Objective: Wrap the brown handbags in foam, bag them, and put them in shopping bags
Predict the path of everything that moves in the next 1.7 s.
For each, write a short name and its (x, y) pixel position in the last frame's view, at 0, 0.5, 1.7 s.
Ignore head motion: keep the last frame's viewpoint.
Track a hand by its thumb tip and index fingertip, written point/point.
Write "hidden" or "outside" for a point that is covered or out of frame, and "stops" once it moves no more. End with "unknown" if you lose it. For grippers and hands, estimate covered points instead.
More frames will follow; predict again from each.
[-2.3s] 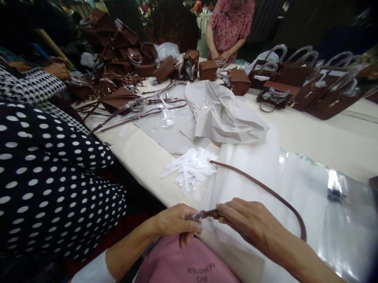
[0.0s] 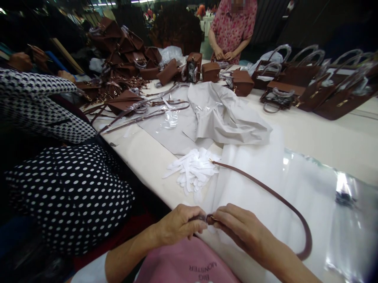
brown leather shoulder strap: (297, 212) (298, 214) (285, 233)
narrow clear plastic sleeve: (201, 218) (204, 215) (189, 229)
left hand: (206, 224)/(206, 228) (214, 228)/(212, 217) (199, 251)/(195, 239)
right hand: (220, 227)/(212, 222) (216, 215)/(217, 217) (201, 243)/(212, 245)

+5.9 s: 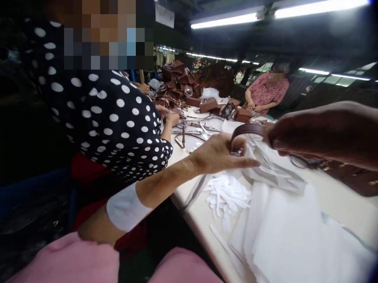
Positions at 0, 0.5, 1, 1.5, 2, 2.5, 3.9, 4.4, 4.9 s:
brown leather shoulder strap: (248, 130) (241, 156) (218, 190) (227, 190) (226, 195) (233, 196) (249, 144) (294, 205) (260, 146)
narrow clear plastic sleeve: (194, 195) (202, 194) (212, 199) (218, 202) (219, 205) (230, 201) (250, 141) (294, 205) (260, 146)
left hand: (257, 161)/(233, 157) (256, 169)/(235, 165) (267, 172)/(256, 167) (255, 177)/(253, 168) (250, 181)/(246, 192) (245, 163)/(250, 167) (246, 144)/(262, 135) unknown

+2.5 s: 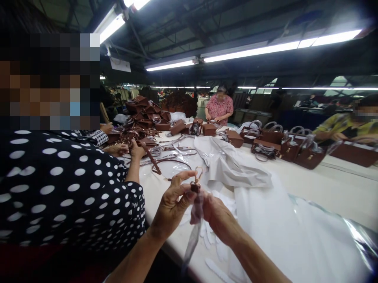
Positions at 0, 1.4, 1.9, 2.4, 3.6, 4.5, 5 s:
brown leather shoulder strap: (194, 232) (196, 173) (242, 222) (205, 173) (205, 192) (202, 188) (201, 186)
narrow clear plastic sleeve: (193, 240) (196, 170) (242, 222) (205, 173) (205, 192) (202, 188) (201, 186)
left hand: (197, 193)/(203, 194) (196, 173)/(203, 163) unknown

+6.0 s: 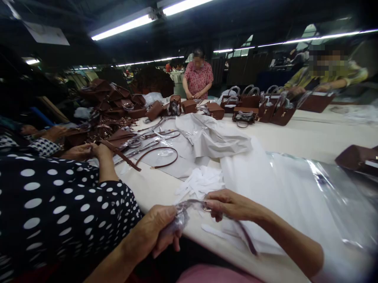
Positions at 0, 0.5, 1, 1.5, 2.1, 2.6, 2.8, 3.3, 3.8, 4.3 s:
brown leather shoulder strap: (180, 216) (160, 171) (179, 169) (193, 194) (163, 180) (178, 206) (186, 206) (166, 182) (182, 177) (199, 212)
narrow clear plastic sleeve: (180, 216) (160, 171) (179, 169) (193, 194) (163, 180) (178, 206) (186, 206) (166, 182) (182, 177) (199, 212)
left hand: (175, 205)/(181, 238) (142, 161)/(160, 166) (168, 159)/(185, 165) (185, 191)/(195, 191) (154, 167)/(164, 171) (180, 200)/(180, 220) (186, 209)/(184, 226) (154, 172)/(168, 179) (175, 167)/(184, 171) (207, 225)/(202, 227)
right hand: (210, 206)/(208, 214) (216, 217)/(211, 226) (197, 259)/(197, 279) (213, 206)/(213, 238) (226, 226)/(230, 244) (258, 189)/(258, 193) (263, 182)/(263, 183) (240, 198)/(238, 198) (205, 252)/(202, 280) (222, 199)/(221, 203)

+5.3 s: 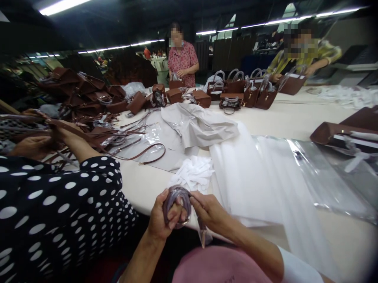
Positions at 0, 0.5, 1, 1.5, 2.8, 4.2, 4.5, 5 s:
brown leather shoulder strap: (177, 204) (185, 199) (200, 185) (196, 202) (208, 232) (172, 214) (165, 214) (169, 210)
narrow clear plastic sleeve: (177, 204) (185, 199) (200, 185) (196, 202) (208, 232) (172, 214) (165, 214) (169, 210)
left hand: (168, 189)/(178, 204) (159, 190)/(186, 203) (171, 185)/(180, 175) (203, 209)/(199, 194) (208, 229)/(209, 228) (168, 219)/(174, 213) (160, 216)/(165, 211) (164, 213)/(167, 208)
right hand: (191, 201)/(187, 208) (197, 197)/(189, 200) (211, 187)/(208, 177) (201, 205)/(195, 200) (216, 221)/(205, 223) (211, 218)/(207, 217) (206, 200)/(206, 204) (212, 221)/(211, 224)

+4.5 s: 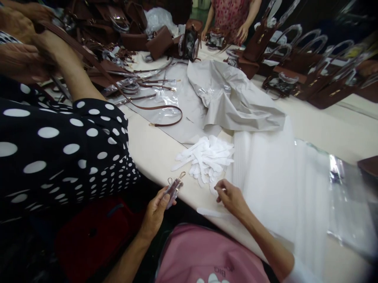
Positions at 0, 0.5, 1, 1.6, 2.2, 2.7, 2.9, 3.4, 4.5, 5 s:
brown leather shoulder strap: (172, 191) (178, 188) (186, 179) (198, 177) (204, 180) (221, 188) (243, 187) (282, 181) (279, 181) (276, 182)
narrow clear plastic sleeve: (172, 191) (178, 188) (186, 179) (198, 177) (204, 180) (221, 188) (243, 187) (282, 181) (279, 181) (276, 182)
white paper tie strip: (213, 214) (214, 213) (255, 225) (260, 197) (245, 193) (243, 193) (242, 181) (302, 189) (293, 185) (288, 186)
left hand: (168, 194)/(172, 187) (174, 192)/(176, 184) (176, 181)/(185, 185) (187, 177)/(198, 173) (195, 183)/(201, 172) (213, 192)/(216, 185) (242, 196)/(243, 193) (286, 195)/(291, 191) (279, 183)/(279, 181) (275, 188)/(276, 188)
right hand: (220, 190)/(217, 192) (218, 211)/(215, 212) (251, 224)/(248, 214) (254, 197)/(258, 199) (243, 192)/(245, 192) (243, 192)/(241, 189) (258, 220)/(253, 207) (299, 204)/(295, 194) (284, 187)/(280, 192) (285, 189)/(282, 191)

